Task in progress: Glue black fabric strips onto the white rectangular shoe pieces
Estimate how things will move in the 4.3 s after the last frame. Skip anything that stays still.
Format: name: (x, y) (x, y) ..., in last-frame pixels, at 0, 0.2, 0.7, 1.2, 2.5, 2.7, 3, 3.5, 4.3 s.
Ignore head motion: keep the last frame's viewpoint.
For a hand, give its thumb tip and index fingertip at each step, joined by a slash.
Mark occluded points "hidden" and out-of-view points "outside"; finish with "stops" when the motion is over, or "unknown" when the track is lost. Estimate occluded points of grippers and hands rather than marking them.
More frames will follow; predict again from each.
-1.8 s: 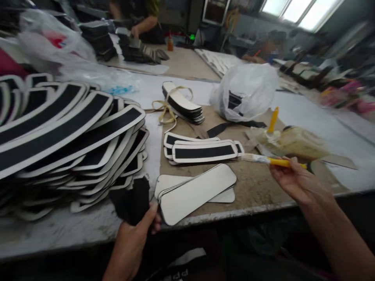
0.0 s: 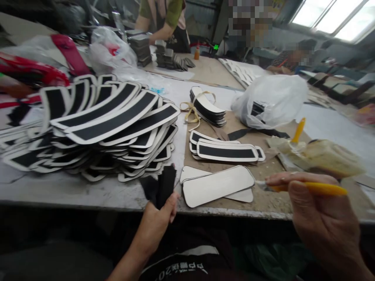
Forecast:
yellow-handled glue brush: (300, 187) (216, 191) (215, 198) (245, 196) (194, 184) (212, 183) (247, 170) (238, 168) (260, 173)
bunch of black fabric strips: (161, 186) (170, 196) (178, 202) (176, 220) (171, 189) (170, 188) (171, 189) (173, 188) (174, 187)
single black fabric strip: hidden hidden (197, 192) (222, 196) (211, 194) (209, 191) (213, 188) stops
left hand: (177, 192)/(178, 203) (186, 207)/(190, 218) (192, 210)/(198, 212) (194, 234)/(197, 250) (189, 191)/(185, 202) (189, 193)/(184, 209) (190, 193)/(182, 216) stops
right hand: (288, 184)/(281, 178) (200, 200)/(202, 195) (197, 196)/(204, 206) (244, 172)/(242, 170) (194, 190)/(196, 189) (214, 191)/(217, 190) (241, 177)/(245, 179) (236, 177)/(240, 175) (254, 171)/(252, 175)

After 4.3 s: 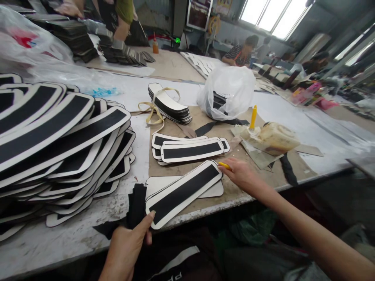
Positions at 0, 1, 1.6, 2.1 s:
yellow-handled glue brush: (226, 166) (221, 175) (231, 183) (231, 192)
bunch of black fabric strips: (132, 211) (110, 232) (97, 224) (85, 229)
single black fabric strip: (183, 193) (179, 198) (178, 197) (171, 201)
white rectangular shoe piece: (184, 194) (179, 201) (178, 200) (170, 206)
left hand: (155, 209)/(147, 243) (142, 224)/(139, 225) (130, 222)/(126, 221) (125, 224)/(115, 217)
right hand: (220, 166)/(219, 169) (215, 176)/(212, 177) (215, 175)/(216, 177) (212, 179)/(222, 188)

